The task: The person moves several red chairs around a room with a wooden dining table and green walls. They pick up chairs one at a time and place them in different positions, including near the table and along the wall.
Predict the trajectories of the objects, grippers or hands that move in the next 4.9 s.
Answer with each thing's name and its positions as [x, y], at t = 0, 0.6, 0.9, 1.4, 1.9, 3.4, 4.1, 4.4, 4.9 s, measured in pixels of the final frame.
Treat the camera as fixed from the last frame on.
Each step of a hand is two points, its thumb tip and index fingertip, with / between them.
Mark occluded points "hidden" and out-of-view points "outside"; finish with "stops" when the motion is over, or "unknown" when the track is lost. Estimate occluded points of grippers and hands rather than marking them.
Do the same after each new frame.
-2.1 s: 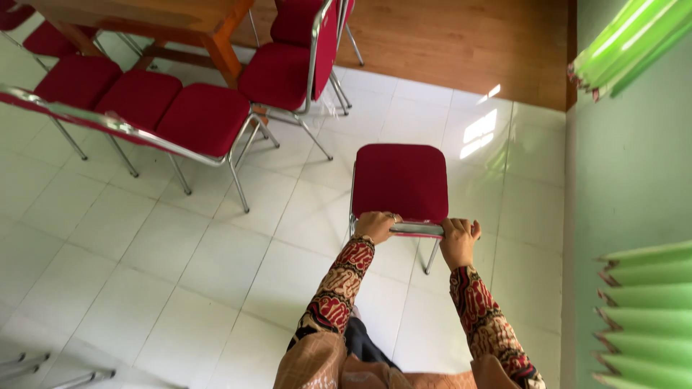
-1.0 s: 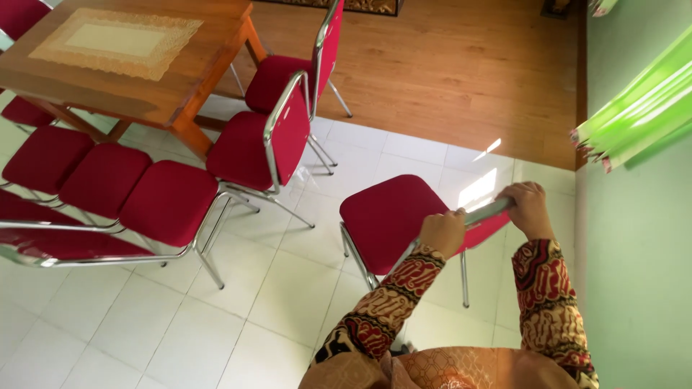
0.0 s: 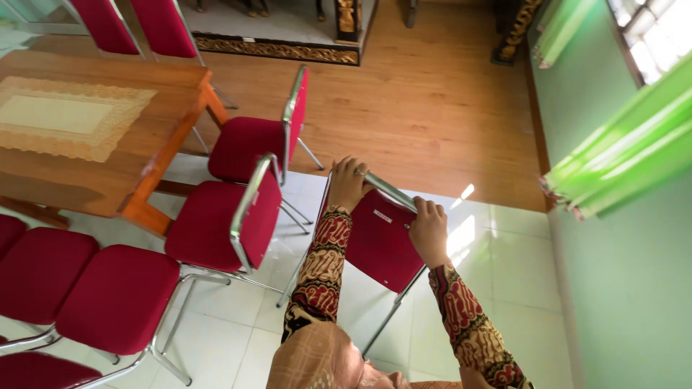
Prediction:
red padded chair with chrome frame: [378, 236] [356, 184] [367, 169] [407, 159] [405, 145] [390, 95] [382, 62] [380, 54] [388, 36]
left hand: [374, 186]/[364, 170] [339, 155]/[325, 143] [342, 140]/[330, 132] [396, 124]/[383, 112] [419, 94]/[411, 81] [365, 64]/[354, 56] [373, 70]/[358, 65] [365, 43]/[347, 41] [375, 25]/[358, 32]
right hand: [420, 219]/[415, 200] [388, 148]/[373, 142] [391, 129]/[377, 122] [430, 128]/[435, 110] [445, 115]/[458, 102] [403, 65]/[410, 60] [405, 54]/[408, 44] [395, 32]/[396, 18] [389, 19]/[387, 9]

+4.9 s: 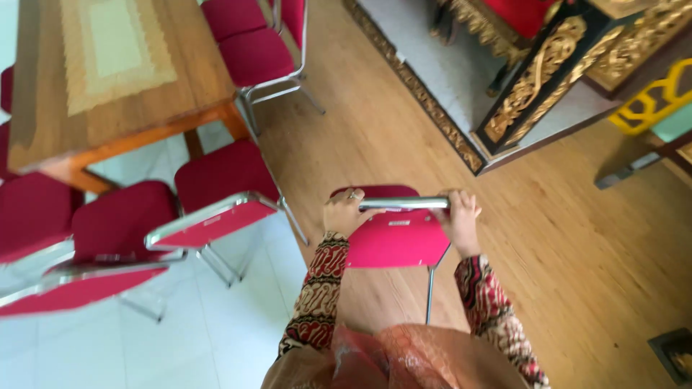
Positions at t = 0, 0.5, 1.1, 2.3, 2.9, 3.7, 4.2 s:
red padded chair with chrome frame: [394, 230] [417, 207] [383, 184] [401, 149] [383, 136] [342, 89] [334, 81]
left hand: [384, 210]/[359, 198] [443, 218]/[426, 214] [364, 182]/[343, 178] [393, 158]/[371, 167] [367, 132]/[342, 145] [367, 86]/[358, 94] [369, 88]/[363, 92]
right hand: [430, 208]/[440, 197] [476, 194]/[480, 174] [412, 169]/[416, 155] [415, 125]/[413, 108] [384, 100]/[380, 86] [357, 53]/[350, 44] [366, 57]/[353, 49]

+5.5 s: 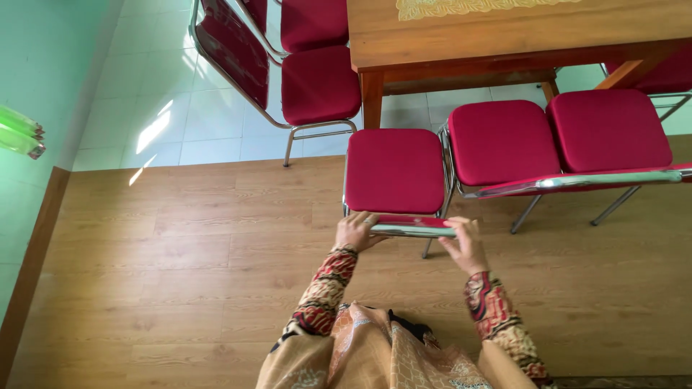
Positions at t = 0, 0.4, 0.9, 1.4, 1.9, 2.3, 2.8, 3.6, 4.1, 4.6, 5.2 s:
red padded chair with chrome frame: [396, 189] [387, 171] [402, 164] [402, 167] [408, 176] [408, 159] [408, 159] [408, 159] hidden hidden hidden
left hand: [388, 237]/[376, 215] [401, 212]/[386, 199] [405, 204]/[390, 192] [406, 204]/[387, 178] [406, 237]/[405, 199] [356, 241]/[351, 215] [236, 191]/[232, 173] [175, 169]/[166, 155] [149, 114]/[148, 103] [144, 47]/[145, 39] outside
right hand: [439, 236]/[447, 223] [450, 205]/[455, 190] [457, 197]/[461, 183] [454, 193]/[462, 176] [471, 207]/[492, 188] [415, 203]/[435, 182] [305, 150]/[309, 128] [236, 154]/[233, 136] [227, 122]/[231, 106] [222, 49]/[228, 33] outside

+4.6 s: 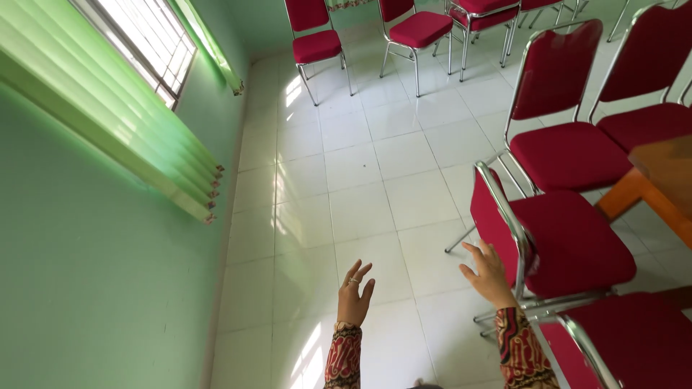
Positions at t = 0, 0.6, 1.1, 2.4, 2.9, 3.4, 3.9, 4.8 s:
red padded chair with chrome frame: [316, 39] [316, 39] [316, 39] [316, 39] [316, 39] [316, 39] [316, 39] [333, 25]
left hand: [373, 280]/[370, 266] [376, 188]/[375, 176] [364, 130]/[364, 122] [327, 56]/[325, 51] [286, 44]/[283, 40] [276, 46]/[275, 43] [278, 34]/[279, 30] outside
right hand: [460, 266]/[464, 243] [453, 190]/[460, 172] [441, 136]/[452, 123] [386, 57]/[391, 48] [327, 38]/[328, 30] [313, 39]/[317, 32] [316, 30]/[323, 25] [326, 10]/[338, 15]

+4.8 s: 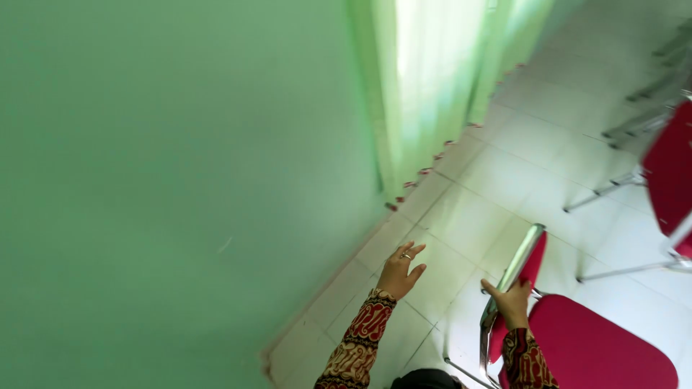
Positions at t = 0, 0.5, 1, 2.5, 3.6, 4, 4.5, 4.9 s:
red padded chair with chrome frame: [557, 330] [515, 364] [503, 376] outside outside outside outside outside
left hand: [426, 266]/[423, 245] [457, 269]/[472, 250] [464, 297]/[490, 297] outside outside outside outside outside
right hand: [481, 279]/[506, 275] [464, 318]/[481, 326] [444, 340]/[457, 350] outside outside outside outside outside

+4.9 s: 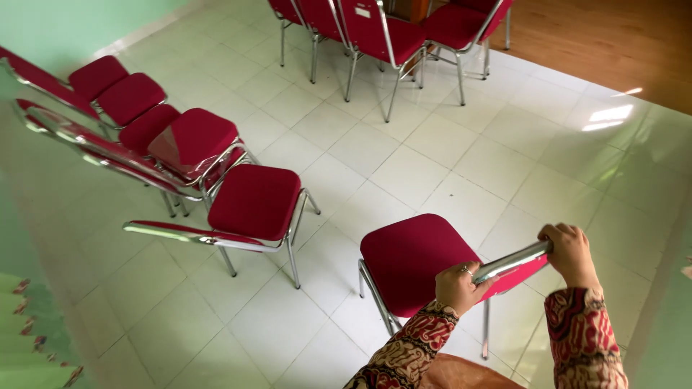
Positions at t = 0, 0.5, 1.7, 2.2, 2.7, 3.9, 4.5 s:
red padded chair with chrome frame: [441, 270] [440, 258] [372, 226] [414, 202] [427, 192] [416, 119] [424, 91]
left hand: [496, 275]/[478, 267] [462, 263]/[451, 235] [367, 256]/[349, 245] [456, 237]/[440, 217] [462, 230]/[456, 217] [416, 143]/[416, 133] [415, 121]/[409, 115]
right hand: [548, 243]/[541, 236] [489, 318]/[506, 303] [419, 252]/[408, 242] [493, 209]/[485, 201] [513, 215]/[510, 210] [459, 170]/[459, 163] [464, 109]/[461, 106]

